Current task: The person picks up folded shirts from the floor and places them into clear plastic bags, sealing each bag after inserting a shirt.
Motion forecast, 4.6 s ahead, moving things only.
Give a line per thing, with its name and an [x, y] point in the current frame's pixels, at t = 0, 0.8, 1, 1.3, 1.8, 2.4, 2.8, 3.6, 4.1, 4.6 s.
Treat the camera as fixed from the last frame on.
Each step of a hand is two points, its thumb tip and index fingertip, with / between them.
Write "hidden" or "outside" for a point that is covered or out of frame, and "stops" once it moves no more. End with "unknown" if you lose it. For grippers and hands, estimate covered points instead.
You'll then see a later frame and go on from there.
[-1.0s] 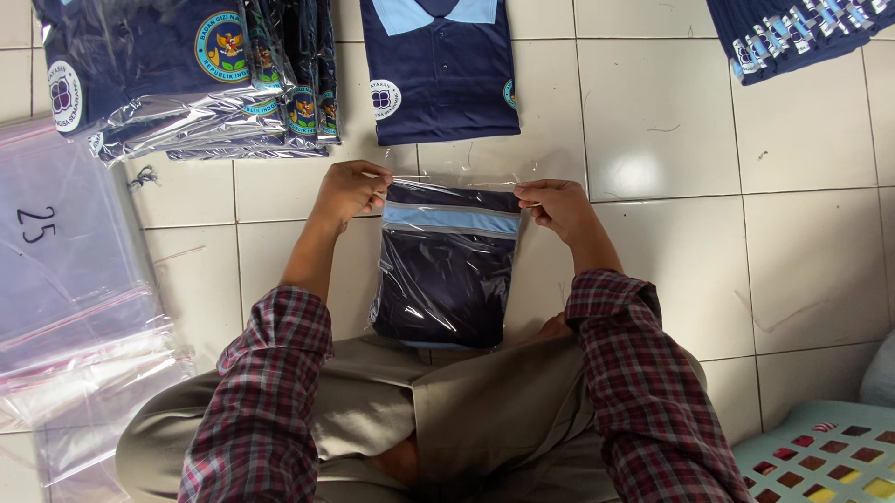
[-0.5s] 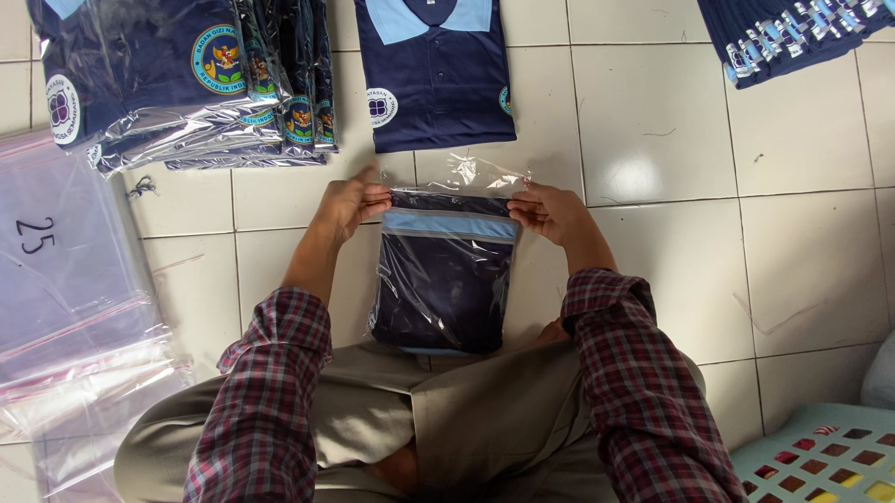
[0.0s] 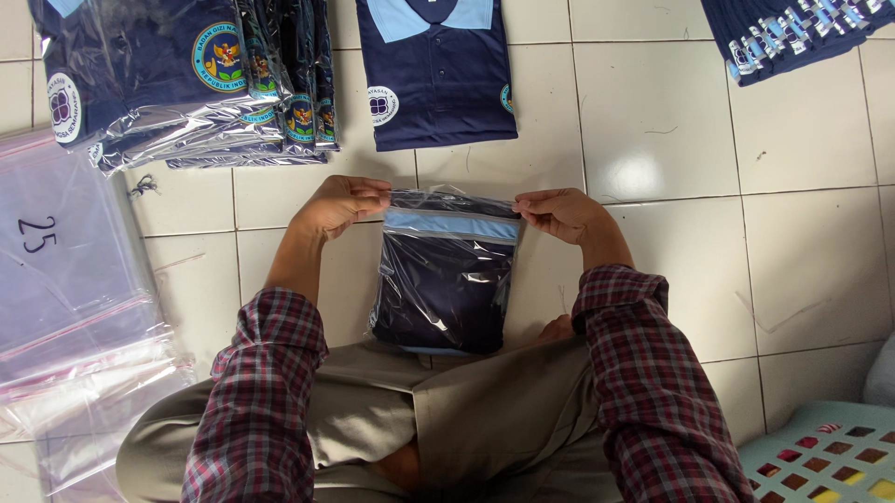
navy polo shirt in a clear plastic bag: [446, 272] [448, 275] [448, 276] [448, 278] [448, 280] [454, 287] [453, 281] [449, 278] [448, 257] [424, 253]
left hand: [389, 205]/[389, 187] [392, 196]/[388, 194] [390, 202]/[385, 195] [385, 214]/[383, 202] [382, 215]/[384, 204] [446, 236]/[450, 214] [458, 251]/[463, 212] [449, 272]/[431, 229] [413, 234]/[397, 219] [332, 312]/[342, 286]
right hand: [521, 205]/[518, 198] [522, 212]/[519, 198] [523, 214]/[520, 200] [526, 224]/[519, 203] [518, 234]/[520, 197] [504, 226]/[500, 191] [461, 241]/[471, 205] [448, 264]/[466, 226] [504, 220]/[513, 216] [531, 331]/[512, 314]

